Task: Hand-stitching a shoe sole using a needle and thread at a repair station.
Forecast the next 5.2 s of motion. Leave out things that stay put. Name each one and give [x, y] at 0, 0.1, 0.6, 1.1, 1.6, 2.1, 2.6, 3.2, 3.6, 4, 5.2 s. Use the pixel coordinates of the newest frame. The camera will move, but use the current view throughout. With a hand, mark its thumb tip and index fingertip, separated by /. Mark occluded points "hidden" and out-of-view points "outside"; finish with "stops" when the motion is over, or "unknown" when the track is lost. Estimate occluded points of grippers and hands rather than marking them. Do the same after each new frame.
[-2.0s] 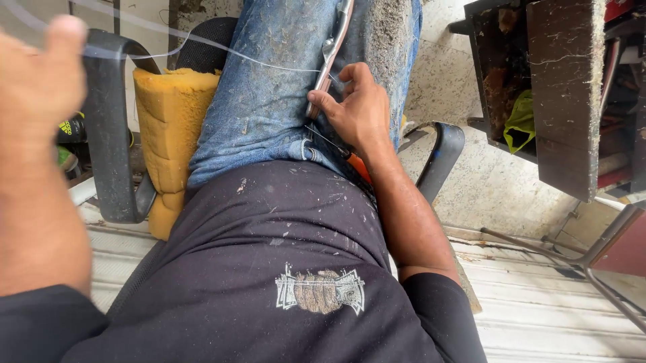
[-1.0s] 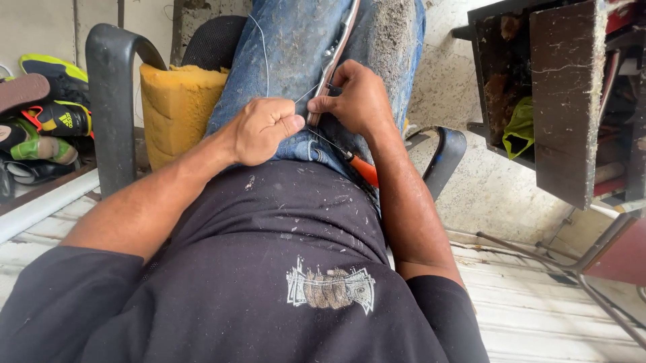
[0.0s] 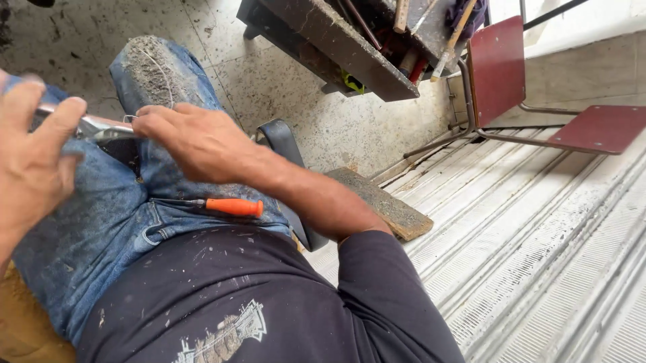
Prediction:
silver studded sandal with brown sole: [86, 123] [99, 136] outside outside [85, 194] [95, 189] [90, 193] [80, 193] [81, 195] [85, 198] [89, 184]
white stitching thread: [161, 76] [161, 76] [161, 76] [161, 76] [161, 76] outside outside outside outside hidden [44, 205]
wooden-handled knife: [402, 15] [402, 15] outside [373, 67] [228, 146] [179, 170] [147, 178] [153, 176] [206, 139] [220, 139] [191, 157]
right hand: [171, 137]/[141, 130] [174, 135]/[141, 130] outside [373, 71]/[387, 59] [274, 160]/[237, 122] [208, 170]/[187, 149] [178, 175]/[159, 179] [177, 172]/[166, 177] [221, 135]/[222, 121] [238, 130]/[243, 110] [197, 149]/[216, 137]

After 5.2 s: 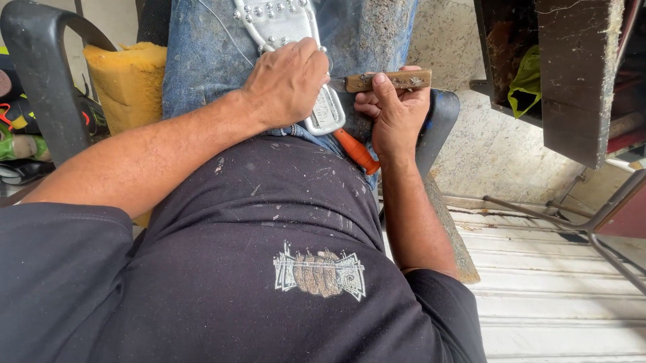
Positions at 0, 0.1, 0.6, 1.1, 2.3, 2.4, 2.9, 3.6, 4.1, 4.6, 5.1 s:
silver studded sandal with brown sole: [293, 45] [294, 46] [291, 47] [295, 46] [284, 50] [284, 50] [284, 50] [284, 50] [284, 50] [284, 50] [359, 3]
white stitching thread: [226, 32] [225, 32] [223, 32] [219, 27] hidden hidden [159, 54] [142, 55] [254, 104] [292, 125] [300, 114]
wooden-handled knife: [382, 82] [380, 81] [382, 87] [384, 86] [494, 107] [544, 113] outside hidden hidden hidden outside
left hand: [330, 72]/[311, 82] [330, 72]/[311, 81] [324, 71]/[308, 81] [322, 60]/[317, 67] [306, 21]/[284, 44] [355, 17]/[331, 39] [293, 17]/[278, 26] [297, 188]/[294, 112] unknown
right hand: [381, 75]/[402, 74] [377, 75]/[397, 77] [375, 80]/[395, 79] [386, 82]/[402, 80] [500, 105]/[515, 95] [541, 102]/[581, 92] outside [277, 198]/[266, 188] [580, 161]/[534, 175] [517, 148]/[591, 137] [356, 155]/[360, 135]

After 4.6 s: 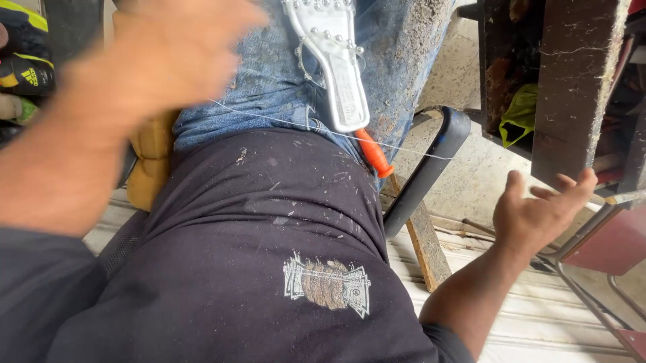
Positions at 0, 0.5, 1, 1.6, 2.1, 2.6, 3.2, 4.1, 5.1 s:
silver studded sandal with brown sole: [333, 50] [408, 19] [353, 18] [358, 16] [361, 17] [361, 21] [359, 25] [363, 32] [365, 4]
white stitching thread: [308, 126] [331, 114] stops
orange-handled stitching awl: [367, 145] [371, 135] [443, 162] [407, 63] [407, 66] [408, 68] [408, 72] [417, 80] [424, 46]
left hand: [214, 52]/[243, 19] [377, 52]/[395, 21] [352, 1]/outside [356, 2]/outside [361, 0]/outside outside outside [374, 13]/[373, 12] [374, 26]/outside
right hand: [512, 173]/[579, 169] [366, 162]/[372, 144] [430, 186]/[425, 169] [391, 85]/[399, 61] [395, 85]/[398, 61] [398, 87]/[400, 66] [397, 89]/[400, 68] [413, 97]/[413, 80] [426, 84]/[425, 56]

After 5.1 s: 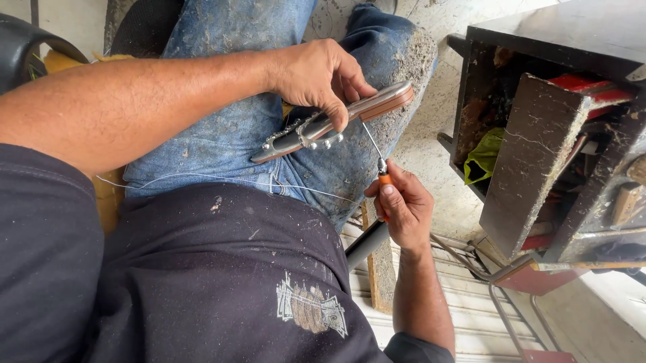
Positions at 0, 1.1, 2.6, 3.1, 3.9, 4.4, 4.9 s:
silver studded sandal with brown sole: [333, 121] [329, 118] [330, 118] [338, 129] [344, 131] stops
white stitching thread: [242, 183] [242, 183] [242, 183] [242, 183] [217, 190] [304, 167] outside
orange-handled stitching awl: [385, 177] [388, 172] [380, 157] [382, 156] [387, 162] stops
left hand: [342, 134]/[374, 100] [338, 133]/[388, 77] [341, 132]/[393, 75] [334, 138]/[357, 67] [151, 224]/[139, 211] [230, 208]/[221, 217] [60, 13]/outside
right hand: [387, 190]/[389, 164] [384, 184]/[390, 157] [374, 163]/[377, 142] [380, 160]/[387, 146] [315, 236]/[310, 237] [367, 253]/[364, 244] [350, 235]/[346, 236]

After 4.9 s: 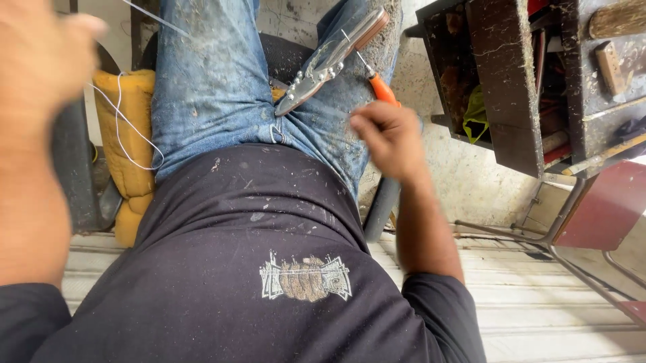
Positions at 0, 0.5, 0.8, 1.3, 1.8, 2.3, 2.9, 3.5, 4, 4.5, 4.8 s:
silver studded sandal with brown sole: [332, 63] [332, 63] [332, 63] [325, 54] [320, 51] [321, 52] [314, 45] [304, 29] [312, 53] stops
white stitching thread: [151, 17] [186, 67] [186, 33] [193, 27] [195, 21] [193, 30] [192, 32] [336, 37] [340, 37] [389, 34] [343, 20]
orange-handled stitching awl: [378, 83] [378, 83] [378, 83] [362, 58] [355, 56] [363, 70] [349, 77] [485, 169] [368, 106] [458, 110] [367, 171]
left hand: [108, 17]/[70, 10] [274, 85]/[275, 92] [296, 49]/[297, 59] [325, 26]/[332, 20] [315, 46]/[303, 48] [330, 67]/[309, 32] [317, 48]/[324, 21] [310, 13]/[302, 16] [322, 29]/[314, 39] [318, 32]/[322, 36] [316, 30]/[329, 32]
right hand: [354, 119]/[352, 124] [336, 117]/[337, 121] [315, 102]/[317, 103] [348, 42]/[353, 46] [335, 41]/[358, 29] [329, 29]/[359, 53] [328, 54]/[333, 58] [457, 145]/[469, 127] [356, 56]/[357, 43] [463, 52]/[475, 40] [383, 143]/[394, 121]

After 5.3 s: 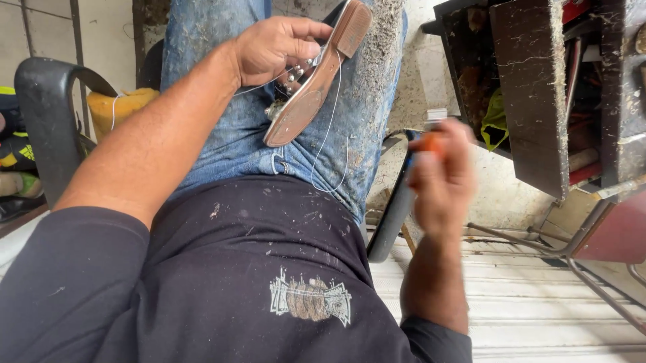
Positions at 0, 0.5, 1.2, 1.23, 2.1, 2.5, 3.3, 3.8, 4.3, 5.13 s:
silver studded sandal with brown sole: [317, 75] [315, 78] [320, 84] [320, 84] [328, 75] [324, 73] [325, 69] [324, 68] [323, 65] [331, 81]
orange-handled stitching awl: [432, 143] [360, 120] [371, 127] [373, 128] [385, 118] [383, 111] [381, 105] [379, 105] [379, 109] [363, 89]
left hand: [315, 54]/[335, 38] [313, 48]/[333, 40] [321, 56]/[341, 50] [323, 60]/[343, 50] [332, 80]/[361, 36] [331, 79]/[358, 38] [332, 74]/[360, 39] [332, 71]/[363, 38] [329, 67]/[359, 38] [342, 97]/[346, 30]
right hand: [431, 152]/[437, 123] [357, 131]/[362, 107] [369, 137]/[372, 111] [372, 138]/[374, 112] [384, 130]/[384, 106] [382, 124]/[382, 99] [378, 120]/[377, 97] [379, 118]/[376, 93] [375, 119]/[373, 99] [360, 78]/[366, 91]

